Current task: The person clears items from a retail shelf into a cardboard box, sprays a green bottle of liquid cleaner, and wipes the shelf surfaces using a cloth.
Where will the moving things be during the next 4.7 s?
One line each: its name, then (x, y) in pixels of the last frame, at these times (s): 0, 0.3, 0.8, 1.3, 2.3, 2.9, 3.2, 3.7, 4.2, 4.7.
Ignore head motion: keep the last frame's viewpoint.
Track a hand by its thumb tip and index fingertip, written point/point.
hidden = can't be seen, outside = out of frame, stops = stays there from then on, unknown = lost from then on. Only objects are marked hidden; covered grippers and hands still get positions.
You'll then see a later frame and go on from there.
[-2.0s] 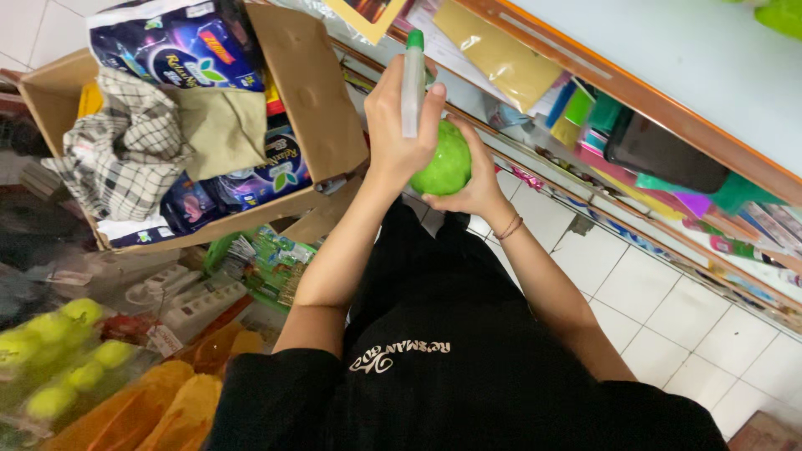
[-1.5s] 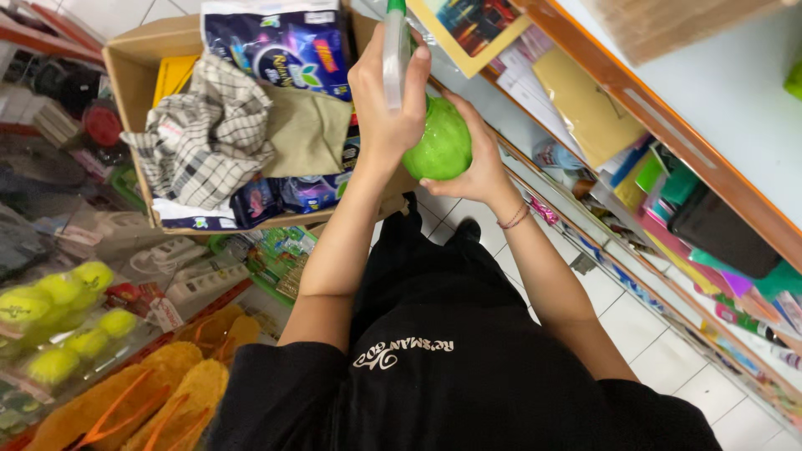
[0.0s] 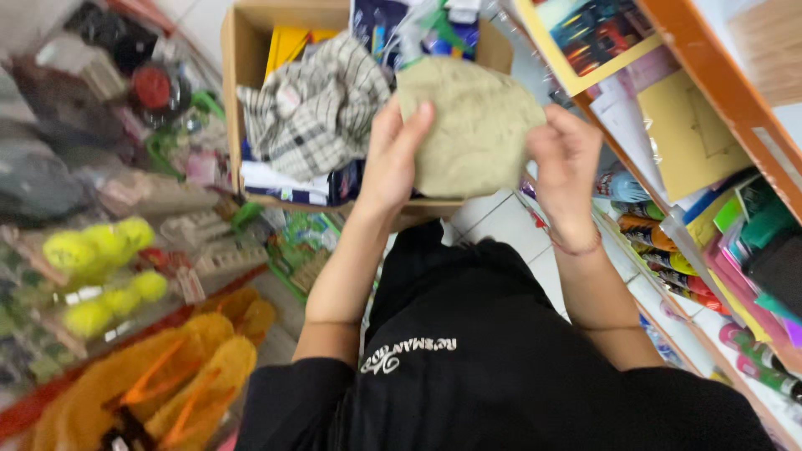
khaki cleaning cloth: (470, 128) (603, 167) (715, 217) hidden hidden outside outside hidden outside hidden
left hand: (427, 109)/(443, 85) (538, 140)/(537, 90) (792, 258)/outside unknown
right hand: (515, 135)/(520, 128) (663, 164)/(653, 150) outside outside unknown

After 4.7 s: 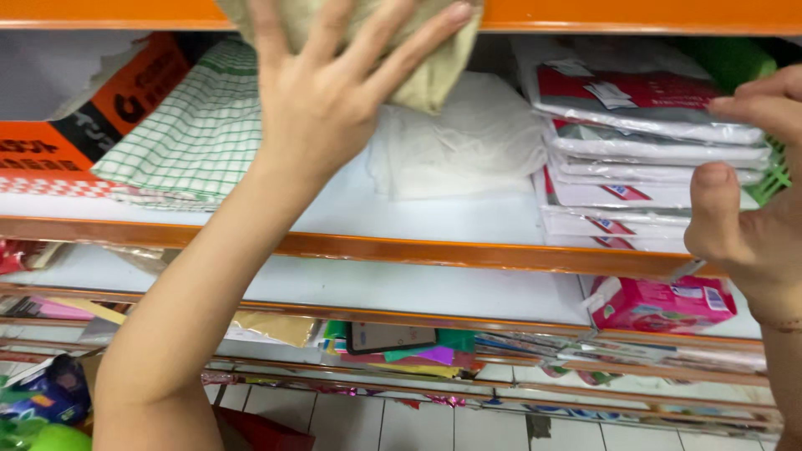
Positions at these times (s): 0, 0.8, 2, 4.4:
khaki cleaning cloth: (363, 38) (117, 11) outside (319, 31)
left hand: (378, 55)/(444, 13) (126, 43)/outside outside (319, 74)/(361, 10)
right hand: (710, 167)/(731, 124) (280, 125)/(244, 73) outside unknown

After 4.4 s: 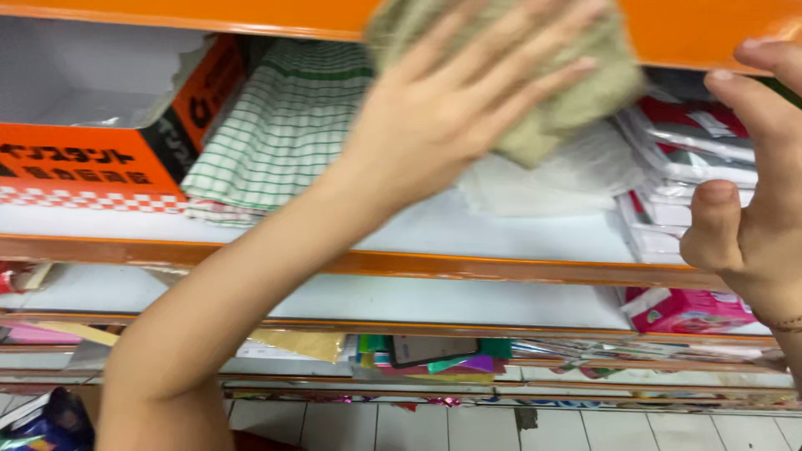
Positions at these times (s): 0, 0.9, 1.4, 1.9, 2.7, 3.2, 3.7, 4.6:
khaki cleaning cloth: (508, 69) outside (509, 248) (638, 219) (373, 248) (517, 240) (381, 237) (361, 251)
left hand: (494, 106)/(560, 58) outside (531, 264)/(569, 240) (627, 243)/(678, 230) (405, 255)/(412, 228) (507, 251)/(536, 234) (389, 252)/(398, 227) (368, 268)/(376, 234)

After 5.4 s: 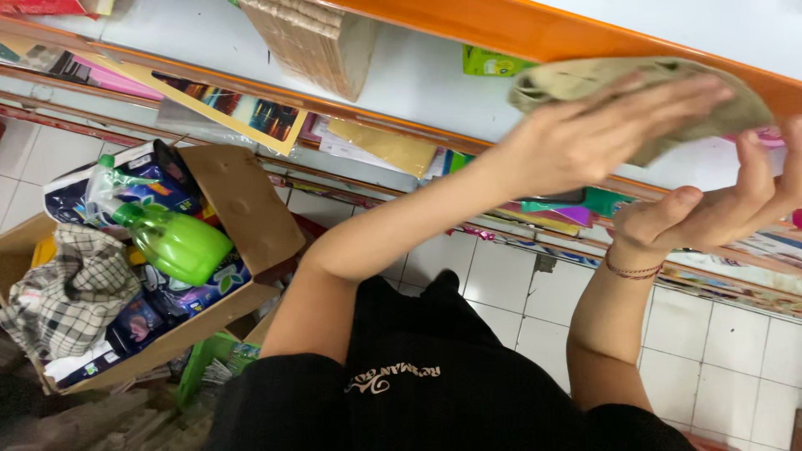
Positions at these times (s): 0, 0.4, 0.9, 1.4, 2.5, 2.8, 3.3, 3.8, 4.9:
khaki cleaning cloth: (639, 100) (312, 45) (205, 52) (267, 42) outside outside outside (189, 6) (378, 46)
left hand: (622, 126)/(681, 90) (356, 58)/outside (239, 69)/(224, 7) (287, 68)/(283, 12) (198, 25)/outside outside outside (233, 31)/outside (434, 87)/(456, 28)
right hand: (697, 186)/(745, 132) (654, 173)/(684, 118) (431, 135)/(431, 78) (329, 119)/(326, 64) (322, 55)/(274, 17) (319, 51)/(256, 15) (322, 58)/(251, 18) (370, 56)/(318, 12) (555, 120)/(556, 73)

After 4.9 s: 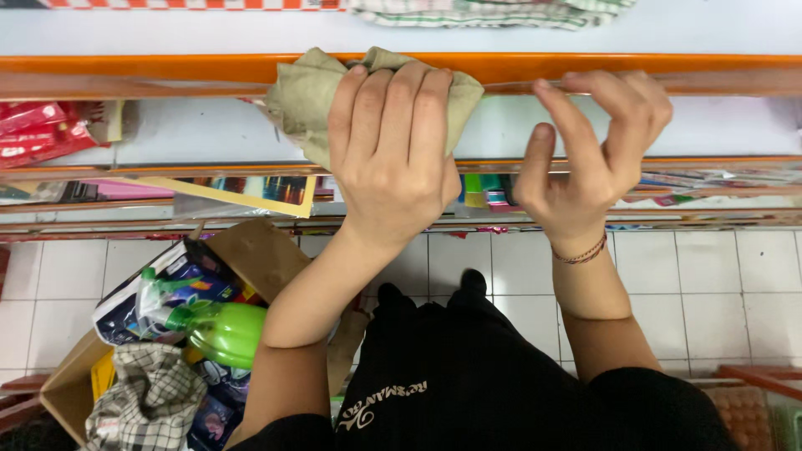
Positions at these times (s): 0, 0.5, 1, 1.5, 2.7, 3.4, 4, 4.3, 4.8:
khaki cleaning cloth: (363, 103) (573, 84) outside outside outside (642, 106) (740, 108) (664, 115) (744, 119)
left hand: (426, 126)/(435, 70) (640, 95)/(668, 46) outside outside outside (649, 149)/(678, 119) (740, 145)/(786, 118) (670, 154)/(707, 137) (708, 161)/(740, 143)
right hand: (544, 126)/(538, 86) (779, 107)/(796, 71) outside outside outside outside/(799, 132) outside outside outside

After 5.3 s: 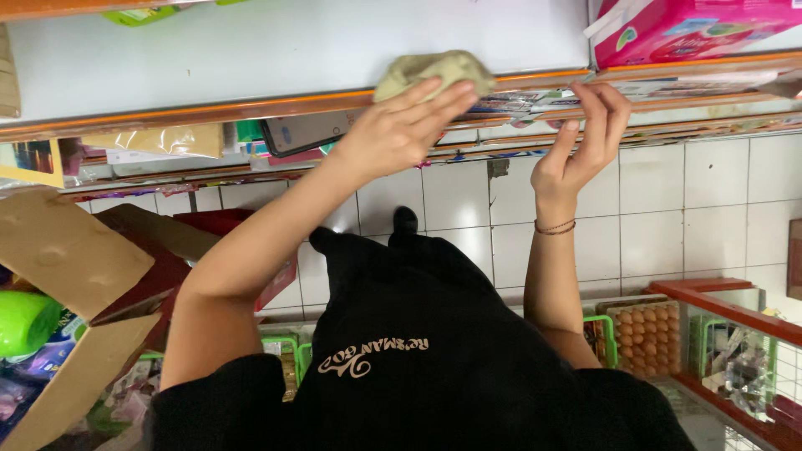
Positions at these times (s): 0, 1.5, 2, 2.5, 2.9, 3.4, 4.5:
khaki cleaning cloth: (432, 78) outside outside outside outside outside outside
left hand: (435, 122)/(455, 104) (65, 165)/outside outside outside outside outside outside
right hand: (574, 115)/(576, 85) (115, 186)/(131, 151) outside/(5, 154) outside outside (11, 167)/outside (19, 159)/outside

